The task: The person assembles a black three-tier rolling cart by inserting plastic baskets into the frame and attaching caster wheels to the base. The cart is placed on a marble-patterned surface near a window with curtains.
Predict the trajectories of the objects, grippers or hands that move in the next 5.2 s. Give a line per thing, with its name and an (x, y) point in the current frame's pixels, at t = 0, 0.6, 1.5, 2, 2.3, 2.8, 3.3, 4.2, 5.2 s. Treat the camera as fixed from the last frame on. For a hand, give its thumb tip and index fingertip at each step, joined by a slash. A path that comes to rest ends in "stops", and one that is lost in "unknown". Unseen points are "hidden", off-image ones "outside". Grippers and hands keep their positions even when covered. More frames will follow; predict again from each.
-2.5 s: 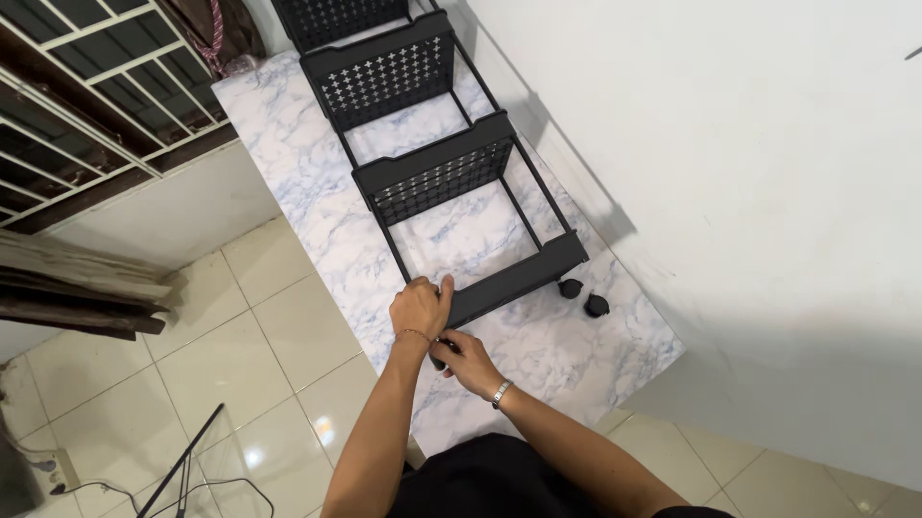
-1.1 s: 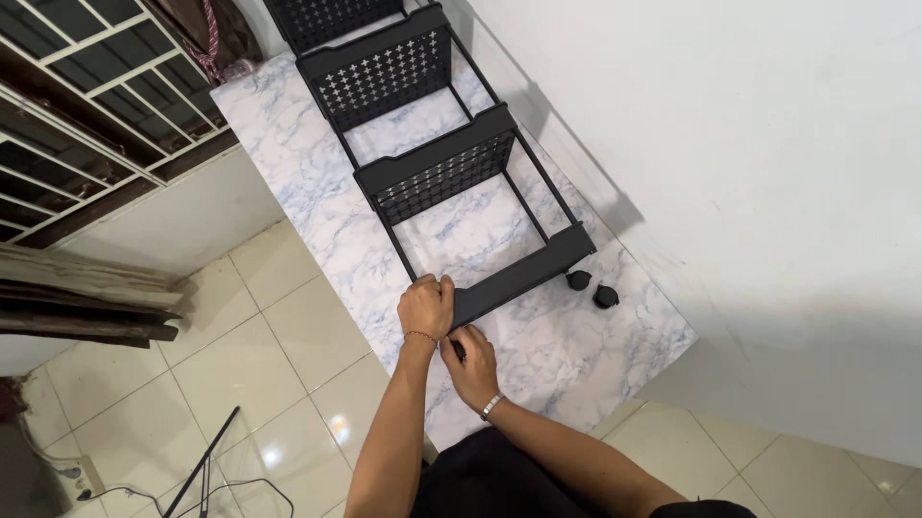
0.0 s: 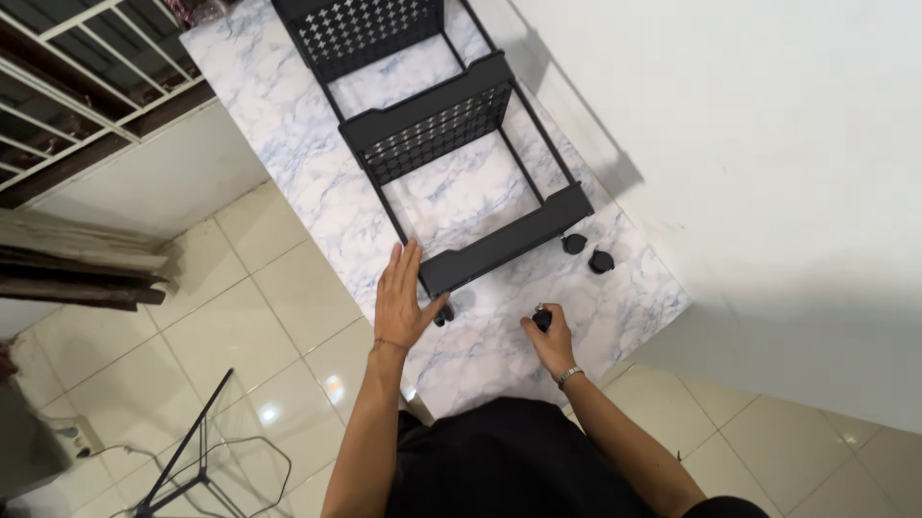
black caster wheel: (444, 312) (444, 312) (444, 312) (444, 312) (442, 307) (442, 307) (443, 310) (498, 297) (499, 302)
black caster wheel: (542, 318) (519, 323) (551, 285) (547, 297) stops
left hand: (449, 300)/(419, 249) (446, 304)/(417, 250) (426, 310)/(412, 284) (440, 310)/(410, 273) (433, 301)/(413, 257) (430, 303)/(417, 259) (428, 297)/(416, 259) (434, 301)/(425, 264) (439, 299)/(437, 269)
right hand: (523, 322)/(537, 314) (501, 327)/(510, 312) (537, 295)/(554, 277) (497, 311)/(508, 291) (431, 332)/(449, 297) (431, 312)/(446, 289) (429, 312)/(441, 302) (494, 301)/(495, 284) (568, 241)/(573, 238)

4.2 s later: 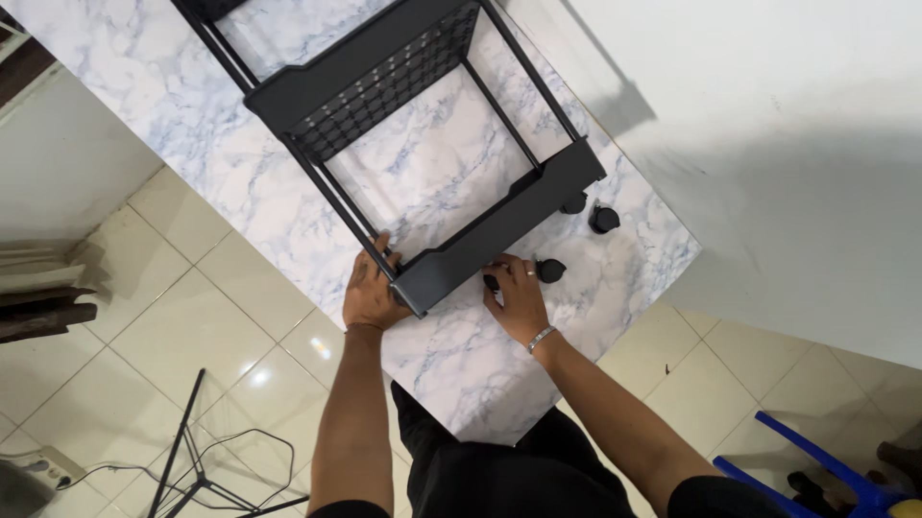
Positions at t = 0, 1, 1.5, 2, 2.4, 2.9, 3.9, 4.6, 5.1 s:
black tiered cart: (377, 79) (380, 81) (379, 82) (375, 82) (375, 61) (389, 73) (389, 73) (389, 73) (353, 73)
black caster wheel: (573, 203) (573, 207) (573, 209) (580, 212) (570, 211) (570, 212) (493, 307) (470, 301) (458, 309)
left hand: (417, 298)/(398, 256) (423, 296)/(415, 262) (426, 293)/(413, 264) (431, 293)/(421, 261) (457, 277)/(425, 243) (412, 274)/(384, 248) (409, 270)/(382, 247) (406, 268)/(380, 251) (381, 222)/(397, 221)
right hand: (488, 290)/(487, 270) (564, 203)/(570, 198) (565, 201)/(574, 201) (570, 202)/(581, 204) (560, 208)/(574, 198) (551, 209)/(570, 192) (473, 314)/(484, 294) (447, 306)/(468, 288) (437, 316)/(460, 302)

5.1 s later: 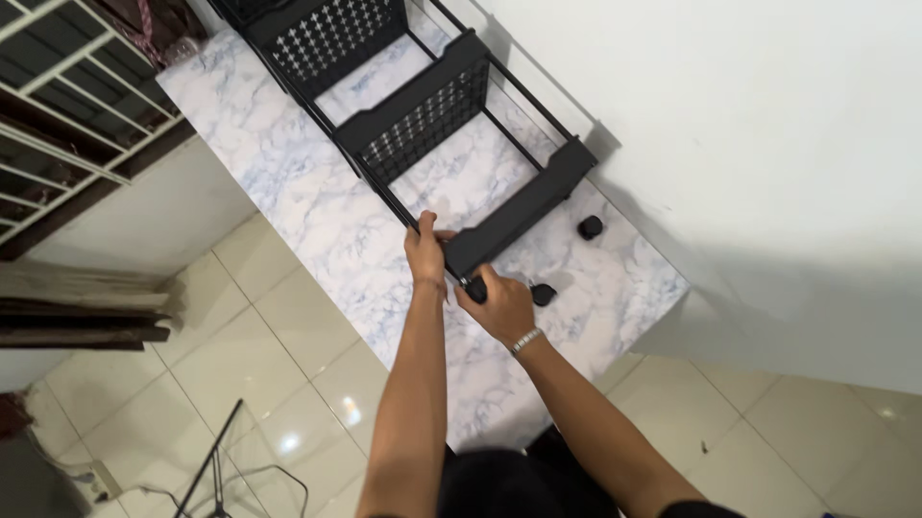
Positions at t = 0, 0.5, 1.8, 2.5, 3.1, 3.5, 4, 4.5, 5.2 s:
black caster wheel: hidden hidden hidden hidden (493, 296) (486, 300) (480, 299) (474, 298) (471, 298)
left hand: (422, 216)/(434, 221) (427, 210)/(440, 219) (426, 205)/(437, 217) (425, 207)/(439, 218) (342, 318)/(364, 309) (332, 361)/(346, 351) (401, 312)/(402, 304) (438, 291)/(435, 260) (437, 278)/(435, 255)
right hand: (457, 290)/(478, 280) (457, 282)/(475, 270) (456, 271)/(471, 274) (474, 256)/(463, 277) (496, 307)/(511, 283) (479, 310)/(481, 292) (466, 312)/(477, 295) (461, 304)/(473, 293) (459, 298)/(470, 291)

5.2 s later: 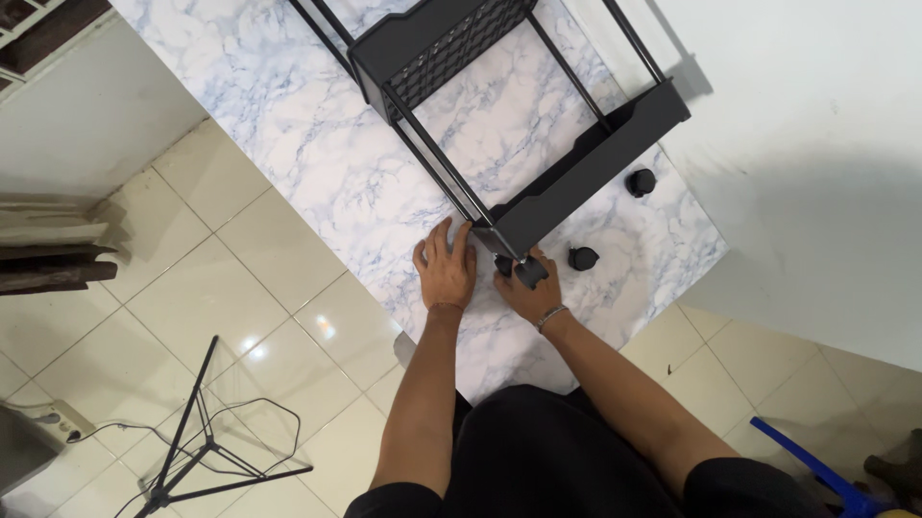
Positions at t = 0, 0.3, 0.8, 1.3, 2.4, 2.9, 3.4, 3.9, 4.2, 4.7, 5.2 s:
black caster wheel: (503, 265) (502, 265) (499, 264) (498, 260) (499, 244) stops
black caster wheel: (640, 183) (640, 183) (640, 183) (640, 183) (640, 183) (640, 183) (640, 183) (640, 183) (640, 183) (647, 189) (728, 194)
left hand: (470, 248)/(468, 222) (467, 249)/(466, 222) (466, 261)/(467, 222) (470, 262)/(465, 221) (505, 270)/(481, 247) (509, 270)/(488, 242) (512, 271)/(484, 245) (510, 268)/(487, 243) (512, 271)/(485, 251) (489, 335)/(486, 309) (646, 162)/(647, 149)
right hand: (496, 270)/(508, 262) (493, 271)/(512, 270) (491, 266)/(508, 268) (489, 267)/(502, 262) (681, 201)/(689, 190) (681, 199)/(686, 183) (678, 203)/(684, 189) (684, 201)/(692, 188) (679, 190)/(694, 171) (661, 198)/(670, 177) (740, 200)/(737, 180)

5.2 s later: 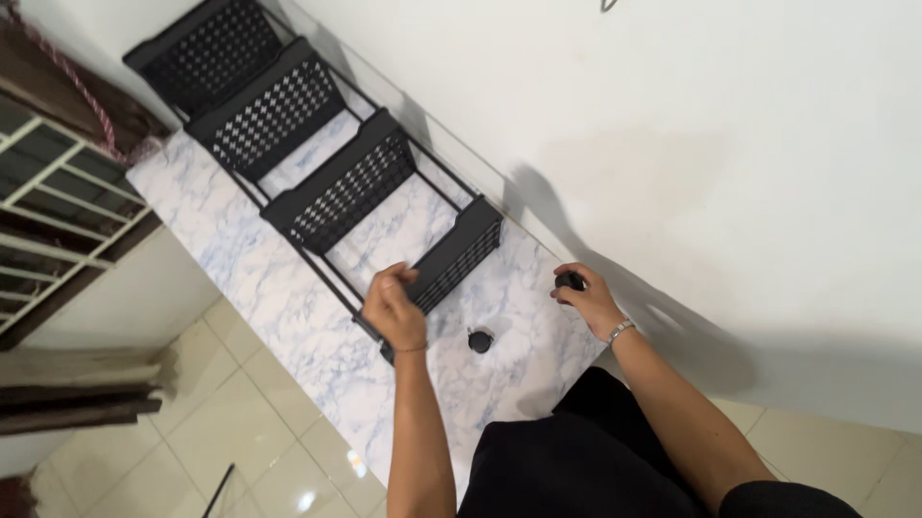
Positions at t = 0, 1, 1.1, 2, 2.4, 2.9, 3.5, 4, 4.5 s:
black tiered cart: (339, 183) (343, 166) (343, 166) (342, 169) (339, 165) stops
black caster wheel: (569, 285) (524, 224) (522, 225) (518, 221) (517, 216) (510, 222) (514, 214) (508, 223) (510, 215)
left hand: (385, 275)/(403, 265) (491, 194)/(492, 178) (491, 195)/(491, 179) (490, 197)/(491, 181) (488, 196)/(490, 183) (490, 192)/(490, 177) (493, 194)/(495, 183) (491, 193)/(493, 185) (518, 216)/(498, 188)
right hand: (555, 290)/(555, 275) (508, 225)/(516, 217) (507, 227)/(517, 218) (505, 220)/(515, 214) (510, 214)/(514, 211) (509, 213)/(513, 212) (507, 212)/(515, 210) (509, 209)/(515, 213) (537, 226)/(539, 230)

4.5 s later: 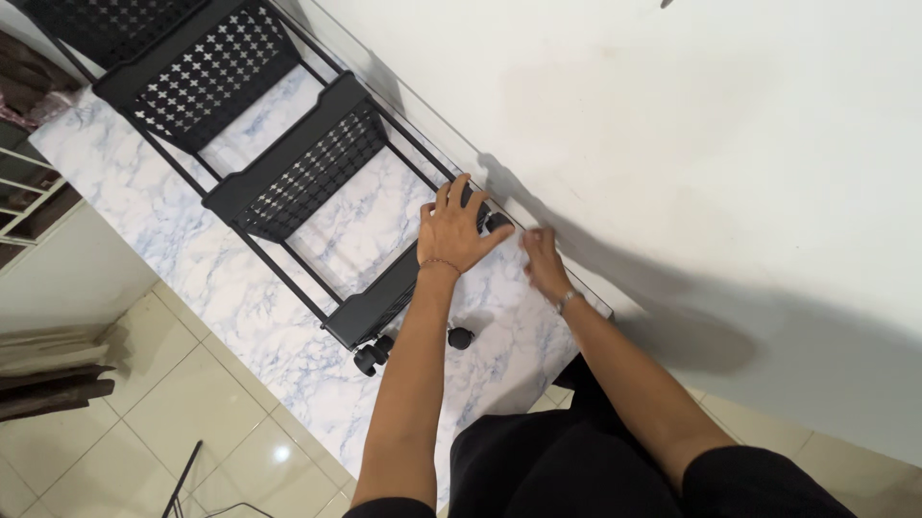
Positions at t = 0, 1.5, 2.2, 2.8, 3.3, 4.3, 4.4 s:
black caster wheel: (383, 347) (383, 347) (383, 347) (438, 318) (474, 269) stops
black caster wheel: (367, 360) (367, 360) (367, 360) (373, 369) (411, 330) (416, 336) (417, 335)
black caster wheel: (497, 223) (497, 223) (497, 223) (474, 256) (414, 306) (399, 332) (398, 331)
left hand: (508, 231)/(485, 198) (498, 212)/(486, 198) (465, 197)/(440, 182) (413, 211)/(398, 187) (345, 265)/(335, 234) (327, 285)/(372, 274) (327, 286)/(372, 275)
right hand: (527, 234)/(528, 236) (514, 284)/(505, 292) (523, 270)/(517, 261) (477, 261)/(495, 200) (463, 255)/(484, 194) (469, 343)/(477, 310) (466, 349)/(476, 311)

